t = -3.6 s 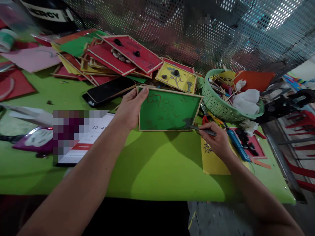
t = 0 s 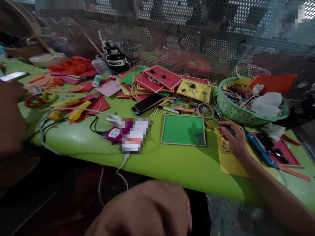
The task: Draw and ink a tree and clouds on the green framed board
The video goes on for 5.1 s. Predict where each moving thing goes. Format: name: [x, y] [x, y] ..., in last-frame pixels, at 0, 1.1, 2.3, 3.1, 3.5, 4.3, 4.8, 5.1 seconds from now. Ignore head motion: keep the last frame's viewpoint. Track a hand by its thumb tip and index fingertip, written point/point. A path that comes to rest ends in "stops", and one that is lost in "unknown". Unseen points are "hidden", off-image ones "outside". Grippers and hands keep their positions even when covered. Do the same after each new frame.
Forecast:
green board with wooden frame: [184, 130] [184, 133] [185, 141] stops
right hand: [221, 127]/[219, 124] [220, 127]/[220, 124] [221, 127]/[223, 129] [220, 128]/[221, 129] stops

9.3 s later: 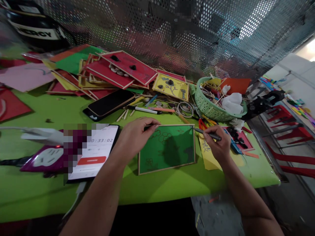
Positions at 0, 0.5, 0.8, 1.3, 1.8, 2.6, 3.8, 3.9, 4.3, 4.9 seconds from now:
dark grey pen: [208, 134] [206, 134] [206, 135] [215, 136] [212, 135] [212, 135] [193, 129] [188, 128] [169, 130] [162, 134]
left hand: [157, 125]/[159, 126] [157, 125]/[159, 126] [157, 125]/[159, 126] [158, 125]/[160, 126] [160, 124]/[160, 126] [158, 125]/[160, 126] [139, 177]/[147, 170] stops
right hand: [205, 133]/[205, 135] [203, 134]/[203, 136] [203, 135]/[202, 137] [211, 135]/[211, 136] [209, 134]/[209, 136] [209, 135]/[210, 137] [194, 128]/[195, 127] [188, 127]/[189, 125] [166, 129]/[168, 130] [158, 133]/[162, 134]

